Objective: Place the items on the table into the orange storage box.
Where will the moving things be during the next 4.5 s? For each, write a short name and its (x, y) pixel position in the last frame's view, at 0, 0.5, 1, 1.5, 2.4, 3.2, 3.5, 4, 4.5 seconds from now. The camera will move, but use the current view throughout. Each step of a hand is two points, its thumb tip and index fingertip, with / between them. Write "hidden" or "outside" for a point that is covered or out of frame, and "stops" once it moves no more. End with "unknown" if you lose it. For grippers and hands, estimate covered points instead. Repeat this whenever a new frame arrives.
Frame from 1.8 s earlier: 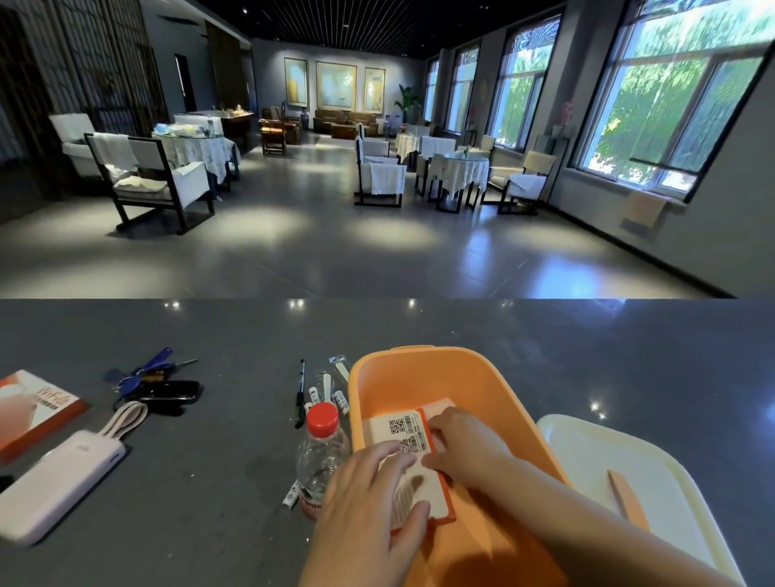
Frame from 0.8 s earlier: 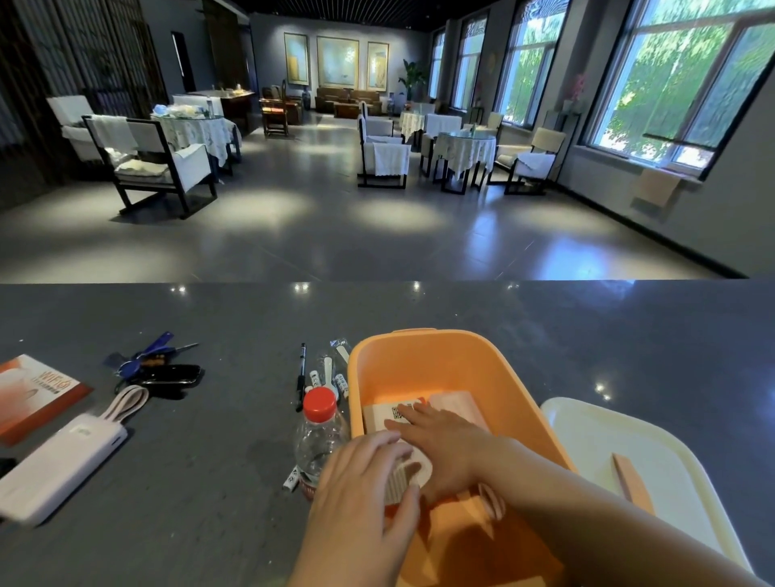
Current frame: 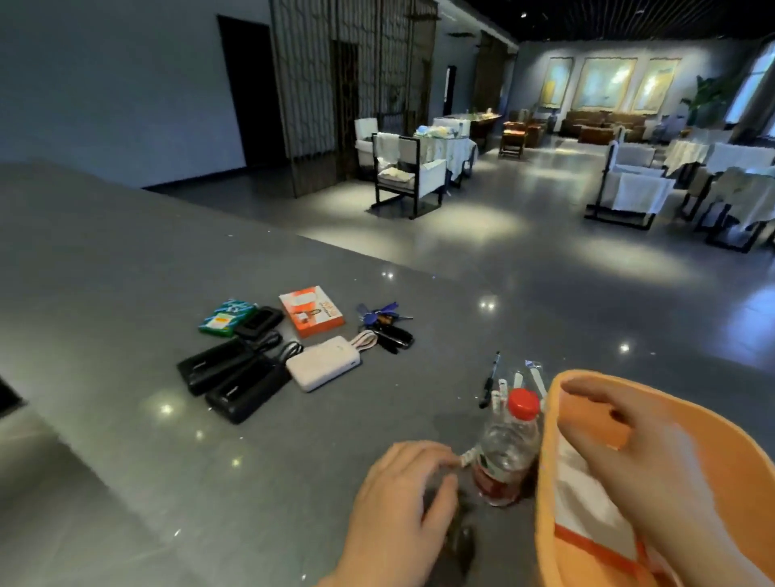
orange and white WiFi box: (311, 310) (311, 310) (311, 310) (309, 308) (329, 324) (377, 276) (494, 295) (608, 339) (649, 369)
pale pink power bank with strap: (323, 362) (323, 362) (321, 355) (346, 367) (345, 385) (361, 288) (606, 396) (670, 481) (696, 462)
left hand: (461, 482)/(467, 462) (274, 415)/(281, 403) (277, 318)/(280, 305) (346, 315)/(345, 311) (340, 348)/(328, 311) (390, 312)/(371, 251) (506, 352)/(488, 265) (640, 412)/(598, 298) (685, 450)/(638, 321)
right hand: (556, 420)/(558, 394) (331, 420)/(322, 399) (290, 348)/(308, 352) (313, 372)/(368, 347) (343, 414)/(359, 374) (363, 323)/(424, 322) (594, 400)/(676, 422) (630, 447)/(676, 494) (719, 388)/(686, 419)

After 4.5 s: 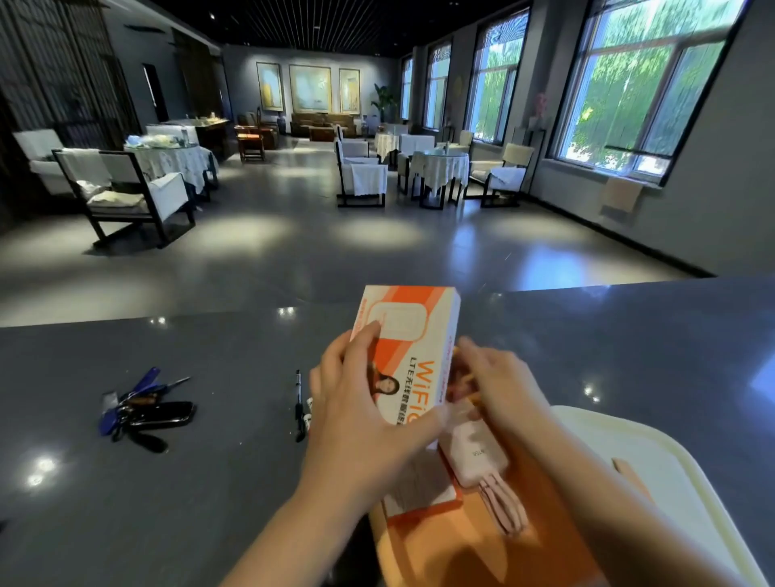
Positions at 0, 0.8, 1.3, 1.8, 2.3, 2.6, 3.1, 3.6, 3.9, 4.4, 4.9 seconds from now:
orange and white WiFi box: (406, 361) (415, 460) (414, 476) (412, 464) stops
left hand: (451, 420)/(385, 316) (297, 441)/(283, 404) (309, 461)/(299, 414) (288, 454)/(271, 417) outside outside outside outside outside outside outside
right hand: (456, 339)/(446, 373) (414, 411)/(433, 406) (396, 465)/(403, 429) (398, 441)/(398, 392) outside outside outside outside outside outside outside

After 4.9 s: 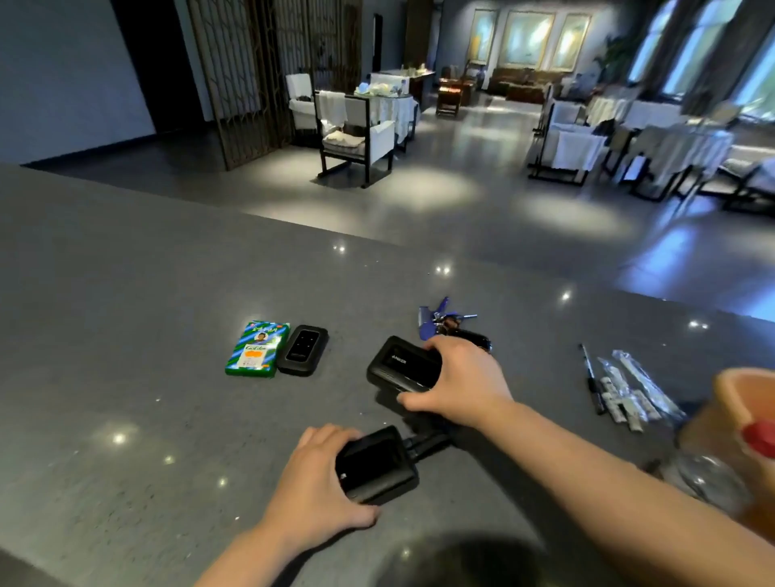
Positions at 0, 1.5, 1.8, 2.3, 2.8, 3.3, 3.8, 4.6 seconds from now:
black Anker power bank: (408, 368) outside outside stops
black Anker power bank: (373, 467) outside outside outside outside outside outside outside
left hand: (380, 515)/(370, 440) outside outside outside outside outside (653, 437)/(670, 426) (267, 353)/(248, 326)
right hand: (398, 397)/(416, 354) (758, 448)/outside outside outside outside outside (765, 385)/(772, 343) (294, 368)/(290, 333)

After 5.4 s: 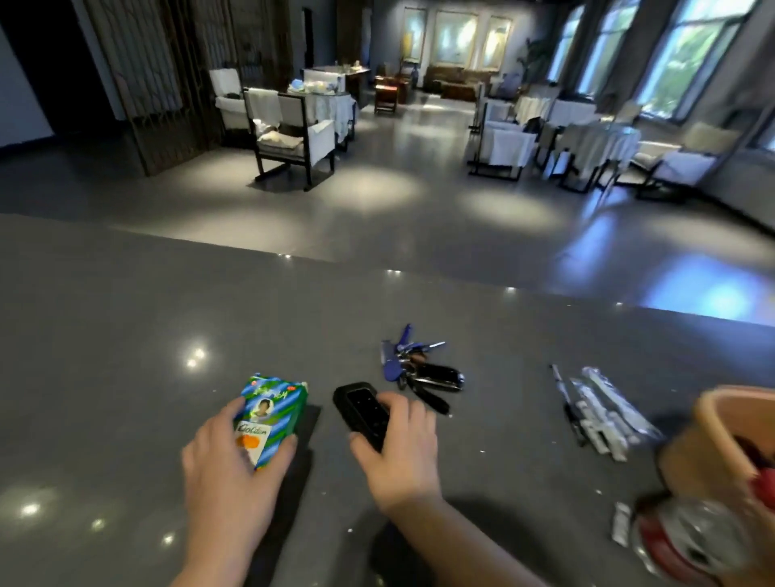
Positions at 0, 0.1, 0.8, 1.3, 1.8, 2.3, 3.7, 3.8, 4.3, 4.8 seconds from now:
green and blue striped lozenge box: (266, 419) (337, 408) outside outside outside outside outside stops
small black pocket WiFi device: (366, 415) (422, 418) outside outside outside stops
bunch of keys with car fob: (418, 368) (418, 368) (418, 368) (418, 368) (418, 368) (418, 368) (418, 368) (418, 368) (425, 367) (453, 395)
left hand: (295, 444)/(250, 408) (357, 436)/(311, 389) outside outside outside outside (499, 492)/(511, 481) (453, 458)/(464, 439) (423, 367)/(417, 347) (452, 413)/(450, 412)
right hand: (349, 430)/(374, 390) (406, 442)/(423, 389) outside (773, 479)/outside outside outside (603, 535)/(611, 524) (566, 505)/(570, 494) (552, 467)/(551, 446) (558, 410)/(575, 410)

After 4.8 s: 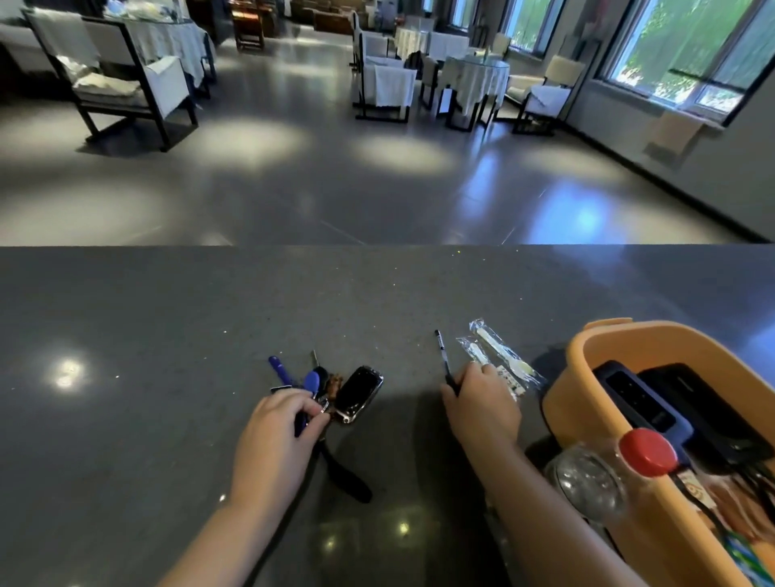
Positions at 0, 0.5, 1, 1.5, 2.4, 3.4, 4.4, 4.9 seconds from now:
bunch of keys with car fob: (325, 397) (376, 432) outside outside outside stops
black and clear pen: (446, 362) (439, 354) outside outside outside hidden hidden hidden
clear water bottle with red cap: (602, 478) (602, 478) (602, 478) (602, 478) (602, 478) (602, 478) (395, 445) (381, 428)
left hand: (326, 418)/(322, 419) (372, 396)/(373, 410) outside outside outside (575, 521)/(585, 510) (409, 566)/(410, 545) (422, 457)/(366, 413)
right hand: (444, 381)/(461, 374) (452, 384)/(465, 391) outside outside outside (669, 501)/(648, 424) (370, 413)/(409, 389) (491, 480)/(517, 467)

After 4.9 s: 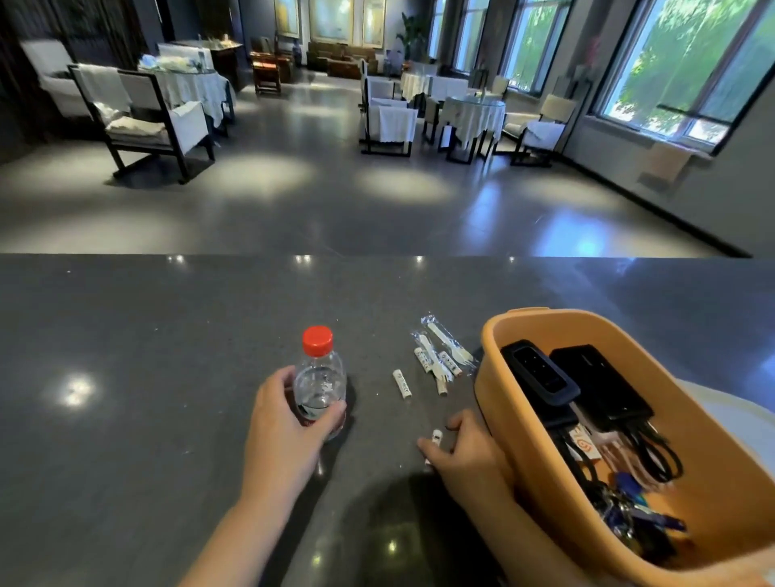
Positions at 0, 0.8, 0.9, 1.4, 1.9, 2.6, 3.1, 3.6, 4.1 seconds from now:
clear water bottle with red cap: (318, 385) (474, 354) (562, 347) (703, 456) (693, 521) (645, 515) stops
small white battery: (434, 445) (627, 416) (717, 416) outside outside (579, 362) hidden hidden hidden
left hand: (346, 405)/(304, 370) (531, 405)/(464, 332) (613, 408)/(537, 320) (728, 499)/(703, 411) (704, 533)/(658, 481) (568, 411)/(541, 352) (523, 413)/(499, 369) (387, 422)/(377, 388) (457, 346)/(463, 323)
right hand: (417, 439)/(443, 430) (586, 416)/(586, 401) (673, 411)/(675, 397) outside outside (563, 349)/(567, 344) (525, 350)/(520, 348) (422, 411)/(430, 375) (439, 394)/(444, 363)

